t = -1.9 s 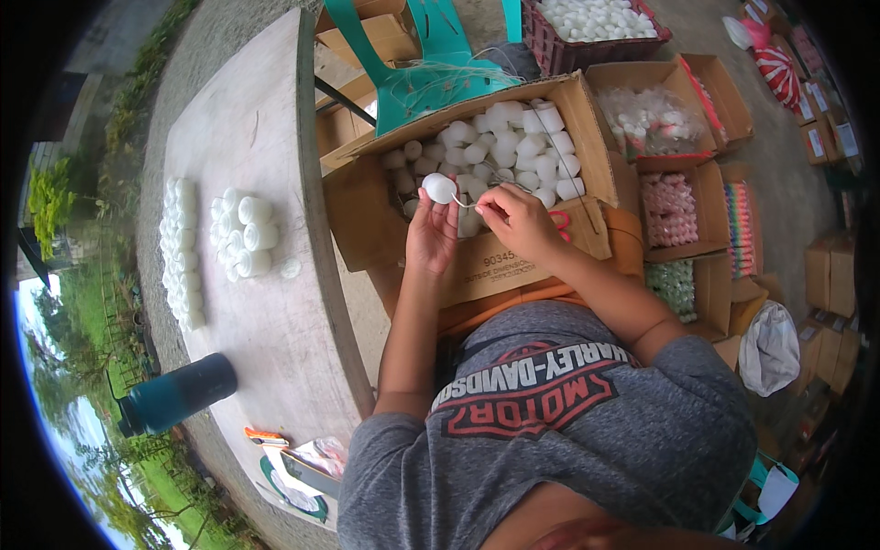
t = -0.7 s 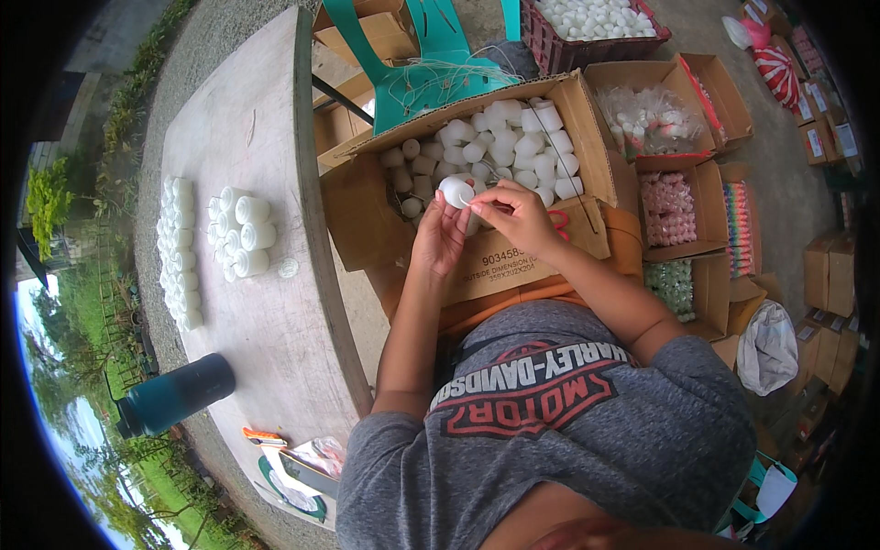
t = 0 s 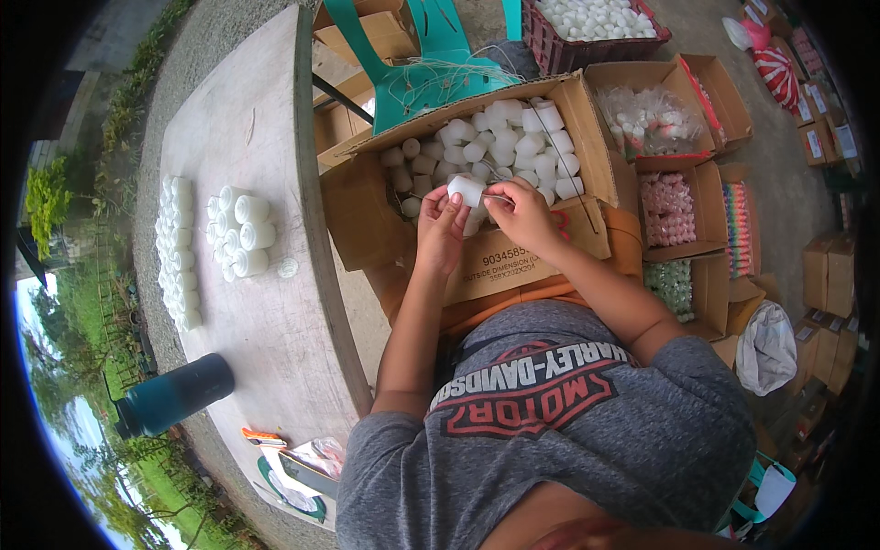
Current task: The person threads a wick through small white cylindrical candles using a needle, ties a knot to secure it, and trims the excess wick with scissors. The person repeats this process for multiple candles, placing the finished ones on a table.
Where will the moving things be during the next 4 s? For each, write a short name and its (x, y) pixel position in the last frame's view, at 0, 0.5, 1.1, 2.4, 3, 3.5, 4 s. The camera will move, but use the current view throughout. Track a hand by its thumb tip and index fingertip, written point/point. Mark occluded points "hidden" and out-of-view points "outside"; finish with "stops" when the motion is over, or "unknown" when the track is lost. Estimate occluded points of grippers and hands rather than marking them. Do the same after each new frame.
string of white candles on a wick: (466, 191) (476, 195) (479, 197) (474, 217) (486, 216) (481, 216) (490, 213)
left hand: (454, 195)/(447, 187) (468, 198)/(457, 186) (475, 200)/(463, 187) (466, 191)/(472, 189) (480, 202)/(485, 201) (485, 205)/(479, 193) (482, 204)/(485, 201)
right hand: (488, 202)/(490, 194) (498, 201)/(504, 185) (500, 200)/(509, 185) (490, 214)/(494, 211) (492, 204)/(493, 199) (497, 206)/(501, 201) (498, 203)/(500, 197)

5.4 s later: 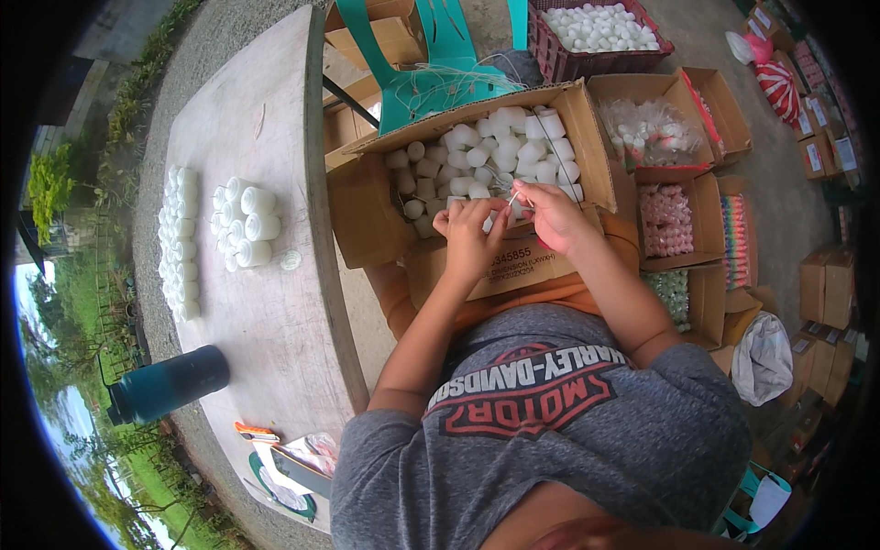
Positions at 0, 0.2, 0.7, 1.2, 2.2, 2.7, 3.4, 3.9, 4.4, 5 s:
string of white candles on a wick: (498, 217) (501, 217) (485, 205) (472, 252) (438, 261) (458, 277) (468, 254) (475, 257) (475, 257) (471, 276)
pink-handled scissors: (556, 224) (556, 224) (556, 224) (556, 224) (540, 233) (542, 235) (520, 245) (507, 238) (506, 234) (550, 201)
left hand: (505, 213)/(501, 209) (509, 214)/(507, 210) (447, 202)/(452, 207) (466, 190)/(441, 190) (445, 219)/(467, 216) (483, 221)/(452, 219) (456, 210)/(474, 199) (464, 221)/(484, 200) (471, 221)/(488, 200) (493, 245)/(464, 237)
right hand: (520, 182)/(520, 193) (524, 177)/(522, 191) (514, 188)/(495, 205) (466, 335)/(481, 335) (552, 240)/(555, 226) (553, 251)/(556, 232) (519, 260)/(514, 245) (497, 241)/(497, 245) (499, 227)/(503, 237) (551, 193)/(548, 213)

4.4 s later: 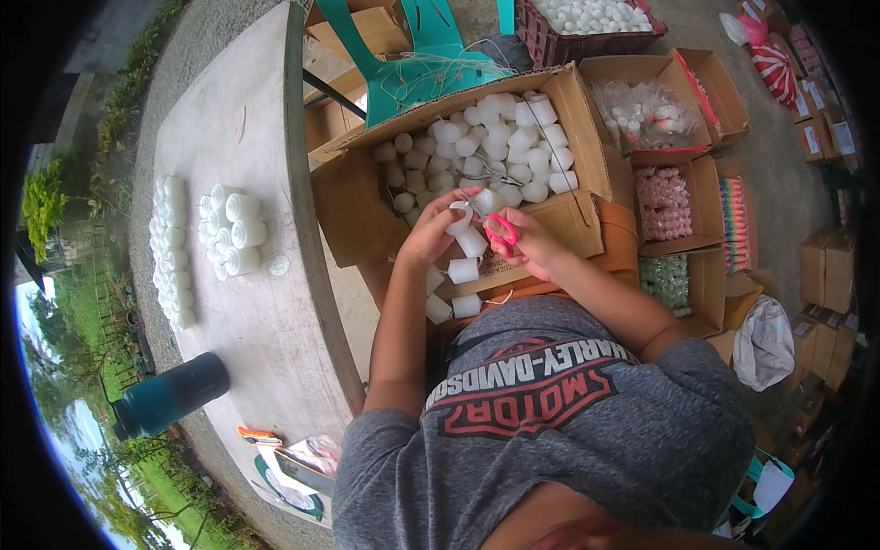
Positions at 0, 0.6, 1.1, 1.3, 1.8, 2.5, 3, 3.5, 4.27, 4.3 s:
string of white candles on a wick: (467, 250) (465, 269) (456, 256) (457, 255) (456, 256) (443, 257) (438, 263) (451, 256) stops
pink-handled scissors: (496, 230) (542, 192) (521, 239) (512, 240) (504, 235) (502, 227) (524, 227) (487, 233) stops
left hand: (462, 214)/(479, 190) (487, 236)/(456, 229) (472, 222)/(471, 214) (475, 214)/(474, 216) (477, 218)/(475, 222) (460, 208)/(460, 213) (466, 228)/(448, 214) (460, 217)/(461, 205) (461, 231)/(453, 213) (460, 233)/(453, 214)
right hand: (491, 220)/(496, 229) (544, 182)/(541, 203) (512, 227)/(515, 250) (504, 229)/(508, 252) (492, 236)/(495, 242) (486, 226)/(484, 236) (518, 212)/(513, 243) (483, 212)/(480, 254) (494, 199)/(473, 249) (495, 198)/(473, 248)

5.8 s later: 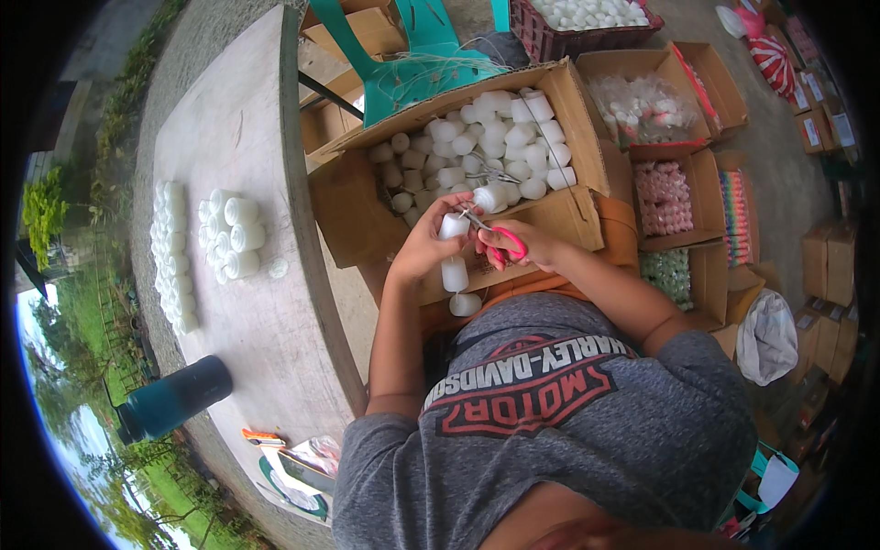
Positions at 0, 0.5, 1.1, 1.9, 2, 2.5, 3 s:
string of white candles on a wick: (454, 247) (452, 250) (445, 262) (441, 228) (436, 227) (440, 226) (457, 223)
pink-handled scissors: (494, 236) (496, 236) (509, 206) (485, 240) (486, 240) (484, 232) (509, 203)
left hand: (465, 241)/(471, 196) (462, 248)/(471, 202) (441, 239)/(403, 226) (455, 220)/(445, 210) (452, 218)/(445, 213) (453, 219)/(453, 222) (467, 242)/(441, 224)
right hand: (480, 229)/(483, 253) (477, 235)/(482, 247) (493, 201)/(500, 219) (483, 223)/(479, 260) (482, 225)/(476, 258) (471, 229)/(471, 249) (500, 192)/(500, 215)

